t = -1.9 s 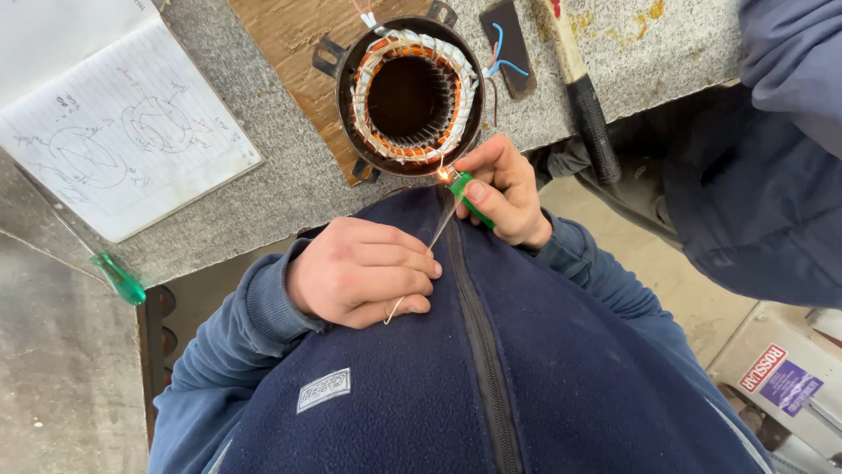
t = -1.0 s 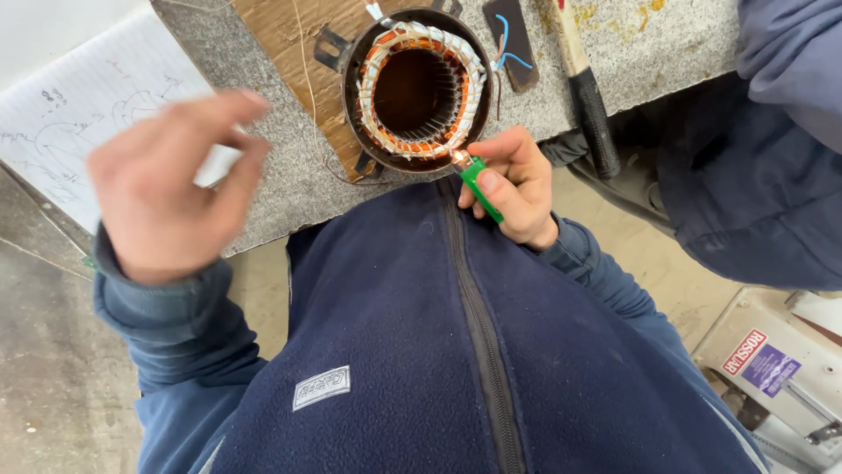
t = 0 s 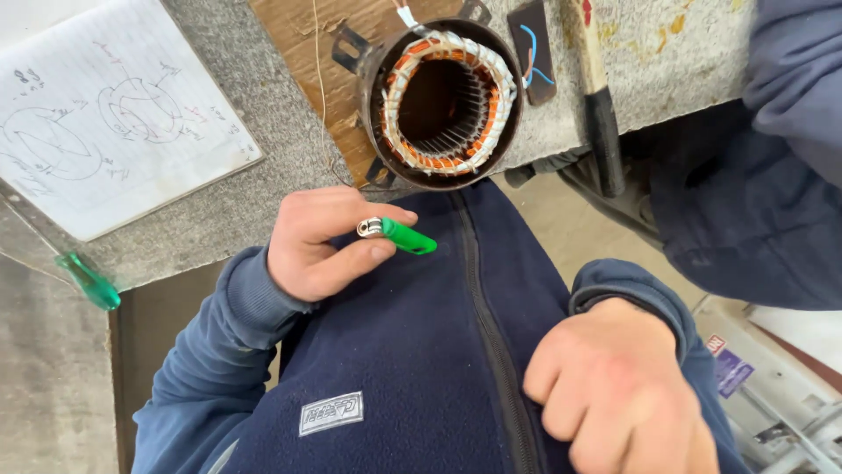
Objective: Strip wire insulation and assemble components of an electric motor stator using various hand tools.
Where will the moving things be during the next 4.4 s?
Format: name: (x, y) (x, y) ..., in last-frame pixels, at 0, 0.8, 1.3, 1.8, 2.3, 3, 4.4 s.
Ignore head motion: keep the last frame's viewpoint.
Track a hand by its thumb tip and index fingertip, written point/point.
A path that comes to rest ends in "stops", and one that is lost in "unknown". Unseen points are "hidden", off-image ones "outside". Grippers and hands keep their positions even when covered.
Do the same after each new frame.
green lighter: (397, 234) (381, 218) (239, 96) stops
electric motor stator: (442, 104) (442, 104) (442, 104) (442, 100) (449, 103) (451, 128) (432, 133)
left hand: (389, 247)/(405, 217) (381, 232)/(387, 203) (255, 104)/(217, 60) (454, 187)/(475, 153) (423, 184)/(448, 141) (408, 131)/(395, 25) (430, 84)/(442, 34)
right hand: outside/(653, 432) (490, 214)/(488, 149) (543, 207)/(551, 214) (515, 208)/(514, 212) (522, 221)/(522, 222) (446, 181)/(541, 71) (463, 110)/(481, 62)

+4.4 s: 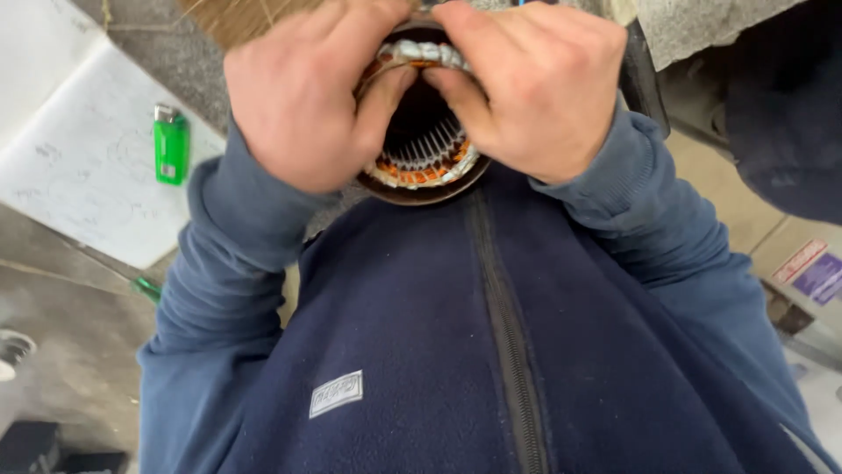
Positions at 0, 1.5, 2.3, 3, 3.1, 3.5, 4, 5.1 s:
electric motor stator: (421, 116) (405, 131) (412, 130) (416, 121) (415, 124) (423, 129) (427, 131) (449, 127)
left hand: (403, 60)/outside (292, 66)/(288, 46) (303, 114)/(272, 44) (299, 31)/(298, 33) (301, 25)/(302, 30) (321, 60)/(316, 49) (364, 34)/(352, 60) (327, 12)/(345, 31)
right hand: (451, 76)/(452, 14) (539, 87)/(574, 65) (543, 142)/(563, 127) (583, 34)/(548, 56) (598, 32)/(559, 47) (536, 97)/(514, 97) (521, 111)/(510, 94) (645, 124)/(627, 115)

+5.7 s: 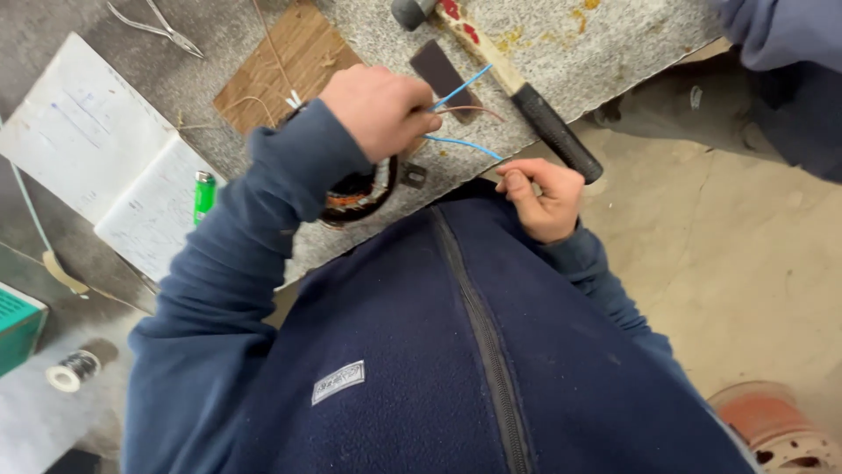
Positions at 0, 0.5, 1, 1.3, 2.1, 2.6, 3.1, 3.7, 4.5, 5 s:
electric motor stator: (358, 184) (330, 158) (354, 140) stops
left hand: (433, 122)/(414, 116) (438, 118)/(420, 113) (449, 133)/(450, 120) (449, 112)/(440, 100) (459, 123)/(453, 107) (463, 118)/(452, 112) (462, 117)/(451, 109) (469, 118)/(455, 110) (481, 111)/(481, 97) (487, 100)/(489, 89)
right hand: (512, 172)/(505, 170) (475, 184)/(469, 178) (522, 66)/(520, 18) (465, 102)/(466, 69) (486, 126)/(477, 112) (485, 104)/(493, 87) (492, 110)/(491, 98) (514, 94)/(498, 91) (521, 94)/(524, 76) (542, 61)/(529, 63)

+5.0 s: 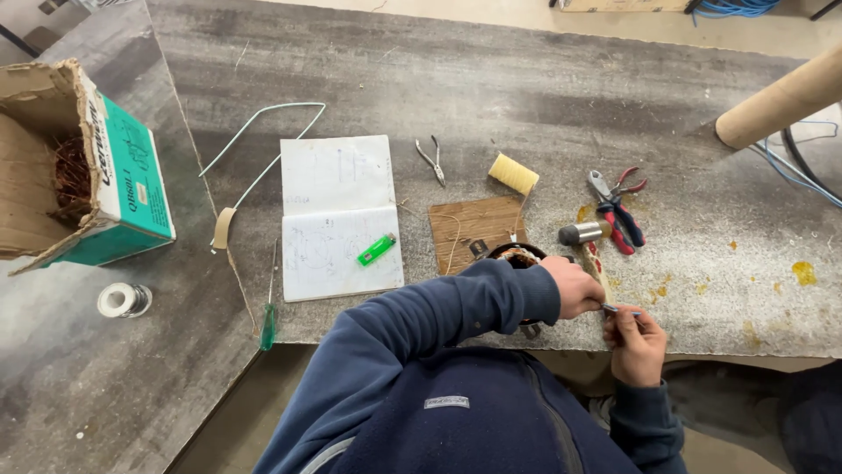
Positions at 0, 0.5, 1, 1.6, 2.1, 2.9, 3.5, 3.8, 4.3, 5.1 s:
red and blue handled cutters: (614, 211) (614, 211) (614, 211) hidden hidden hidden (661, 295) (767, 345) (598, 352) (611, 342)
left hand: (596, 308)/(595, 304) (593, 309)/(592, 305) (594, 307)/(587, 303) (603, 310)/(597, 306) (601, 310)/(609, 307) (604, 304)/(619, 302) (576, 320)/(585, 310) (591, 313)/(589, 310) (602, 303)/(600, 302) (607, 304)/(603, 304)
right hand: (626, 311)/(616, 308) (612, 312)/(619, 305) (611, 319)/(615, 311) (622, 321)/(625, 314) (620, 319)/(620, 317) unknown

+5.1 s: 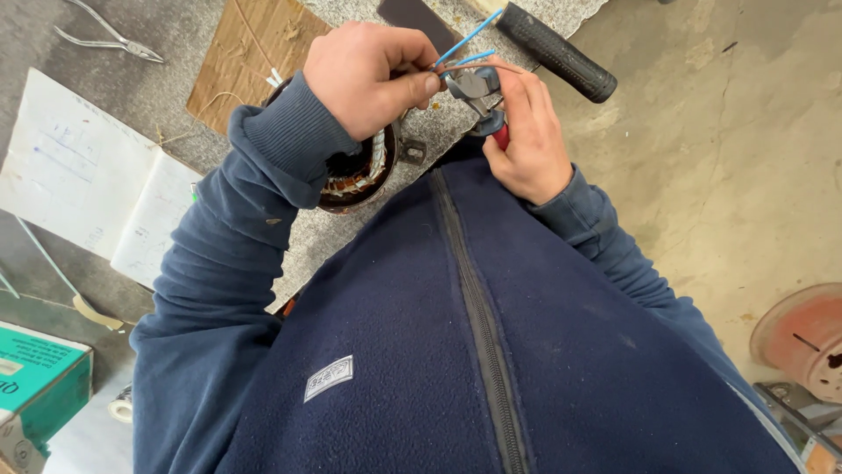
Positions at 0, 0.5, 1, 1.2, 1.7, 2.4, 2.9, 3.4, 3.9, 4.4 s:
red and blue handled cutters: (485, 108) (477, 103) (476, 106) (478, 112) (487, 105) (502, 109) (510, 107) (507, 124) (483, 127) (477, 129)
blue and brown wire offcuts: hidden hidden hidden hidden hidden (499, 60) (484, 30) outside stops
left hand: (434, 80)/(434, 75) (433, 79)/(429, 79) (433, 84)/(428, 82) (434, 96)/(433, 85) (445, 84)/(442, 76) (487, 64)/(485, 53) (481, 46)/(501, 8) (448, 17)/(424, 20) (423, 116)/(423, 107) (421, 114)/(426, 99)
right hand: (496, 129)/(490, 64) (488, 126)/(486, 61) (484, 127)/(480, 73) (482, 128)/(485, 80) (461, 126)/(482, 80) (473, 119)/(498, 89) (486, 141)/(498, 113) (495, 166)/(488, 115) (480, 156)/(478, 90) (476, 160)/(474, 88)

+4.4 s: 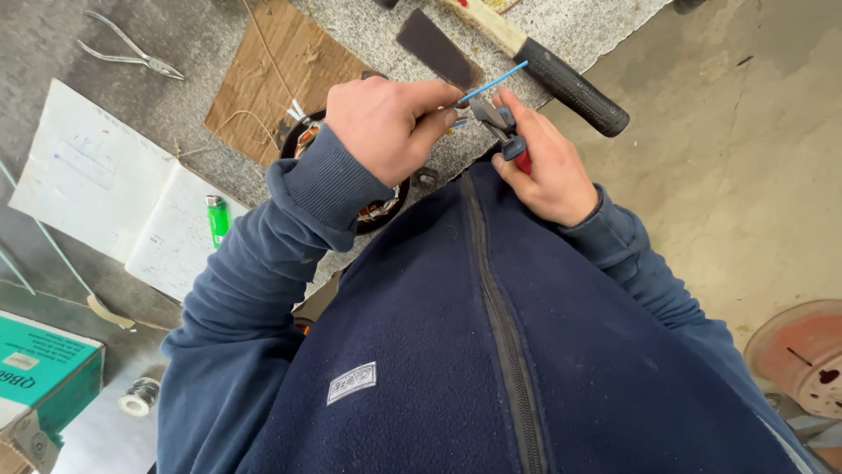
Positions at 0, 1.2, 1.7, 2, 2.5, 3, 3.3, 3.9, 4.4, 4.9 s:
electric motor stator: (347, 174) (347, 174) (347, 174) (347, 174) (347, 174) (347, 174) (347, 174) (347, 174) (309, 201) (299, 204)
red and blue handled cutters: (505, 133) (496, 135) (529, 98) (582, 26) outside outside stops
blue and brown wire offcuts: (507, 1) (507, 1) (507, 1) (507, 1) (507, 1) (507, 1) (507, 1) outside (488, 4) (481, 4)
blue wire offcut: hidden hidden (497, 104) (497, 104) (497, 104) (483, 107) (483, 69) outside (478, 10) (469, 15)
left hand: (453, 114)/(458, 99) (458, 111)/(458, 104) (457, 129)/(459, 100) (427, 124)/(443, 104) (282, 227)/(268, 204) (225, 195)/(229, 190) (216, 180)/(221, 170) (225, 188)/(226, 177) (273, 133)/(279, 117) (284, 156)/(293, 130)
right hand: (499, 164)/(505, 91) (488, 168)/(483, 138) (504, 148)/(502, 123) (562, 49)/(583, 24) outside (485, 134)/(503, 125) (506, 98)/(520, 89) (517, 13)/outside (489, 21)/outside (329, 120)/(317, 95)

